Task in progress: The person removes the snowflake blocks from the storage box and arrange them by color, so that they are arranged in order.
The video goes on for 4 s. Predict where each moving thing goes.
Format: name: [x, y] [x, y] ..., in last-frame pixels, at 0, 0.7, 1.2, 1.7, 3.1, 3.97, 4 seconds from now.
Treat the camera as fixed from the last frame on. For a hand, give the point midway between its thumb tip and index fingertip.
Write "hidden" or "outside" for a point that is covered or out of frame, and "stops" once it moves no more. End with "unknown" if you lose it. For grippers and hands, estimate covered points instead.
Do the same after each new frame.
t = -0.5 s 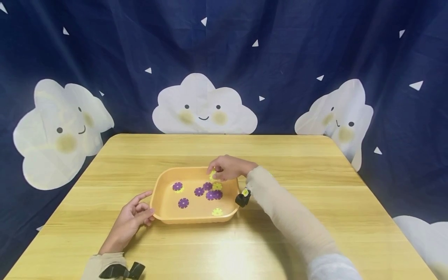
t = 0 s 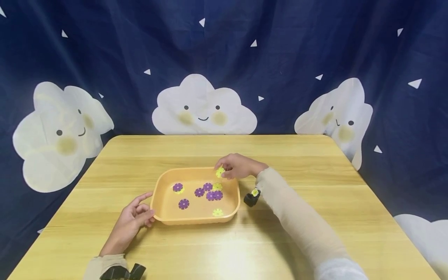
yellow snowflake block: [221, 172] [232, 167] [242, 167] [249, 167] [265, 170] [273, 173] [274, 173]
right hand: [217, 174] [229, 168] [240, 167] [247, 168] [263, 170] [273, 173] [273, 173]

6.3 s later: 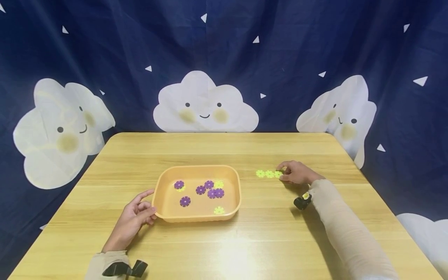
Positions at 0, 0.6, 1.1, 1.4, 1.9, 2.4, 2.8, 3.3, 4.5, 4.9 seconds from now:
yellow snowflake block: [218, 184] [218, 184] [218, 184] [218, 184] [218, 184] [218, 184] [218, 184] [218, 184] [206, 190] [205, 191]
purple snowflake block: [209, 184] [209, 184] [209, 184] [209, 184] [209, 184] [209, 184] [209, 184] [209, 184] [198, 185] [197, 185]
right hand: [278, 174] [271, 170] [259, 169] [250, 168] [234, 166] [220, 168] [213, 172] [204, 179] [203, 191] [203, 195]

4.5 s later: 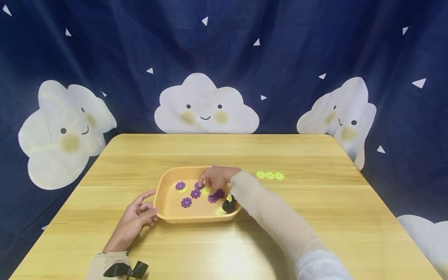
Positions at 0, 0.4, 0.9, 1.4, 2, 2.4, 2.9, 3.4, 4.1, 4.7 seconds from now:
yellow snowflake block: [206, 191] [206, 192] [206, 191] [207, 195] [206, 195] [202, 193] [204, 196] [202, 194] [203, 186] [210, 179]
right hand: [204, 192] [203, 196] [204, 193] [205, 197] [205, 197] [203, 195] [205, 198] [204, 194] [199, 188] [207, 180]

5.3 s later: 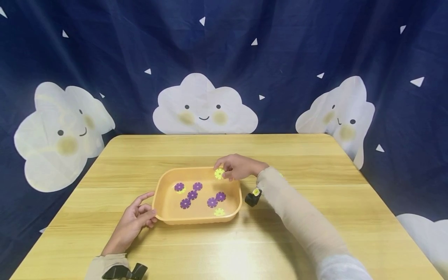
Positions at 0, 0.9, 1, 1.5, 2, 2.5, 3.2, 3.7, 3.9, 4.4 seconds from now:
yellow snowflake block: [219, 173] [240, 168] [242, 167] [254, 169] [262, 169] [270, 170] [279, 170] [284, 171] [285, 172] [287, 173]
right hand: [217, 174] [237, 168] [240, 167] [252, 168] [261, 170] [269, 170] [278, 169] [283, 172] [285, 173] [287, 174]

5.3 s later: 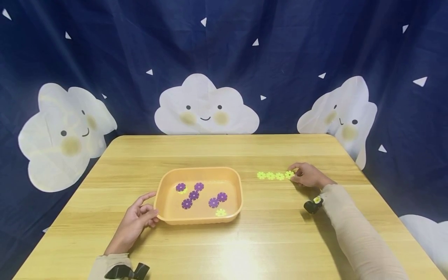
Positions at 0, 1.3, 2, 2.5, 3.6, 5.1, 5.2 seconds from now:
right hand: [289, 175] [275, 171] [256, 169] [244, 164] [215, 173] [182, 191] [182, 190]

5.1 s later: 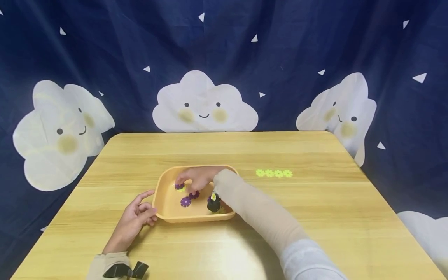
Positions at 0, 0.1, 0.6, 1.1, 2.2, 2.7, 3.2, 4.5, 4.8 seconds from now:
yellow snowflake block: [182, 189] [182, 189] [182, 189] [181, 188] [180, 193] [182, 192] [184, 186] [205, 173] [211, 169]
purple snowflake block: [180, 185] [180, 187] [189, 194] stops
right hand: [180, 190] [181, 189] [184, 187] [180, 189] [178, 195] [179, 196] [182, 187] [202, 176] [208, 172]

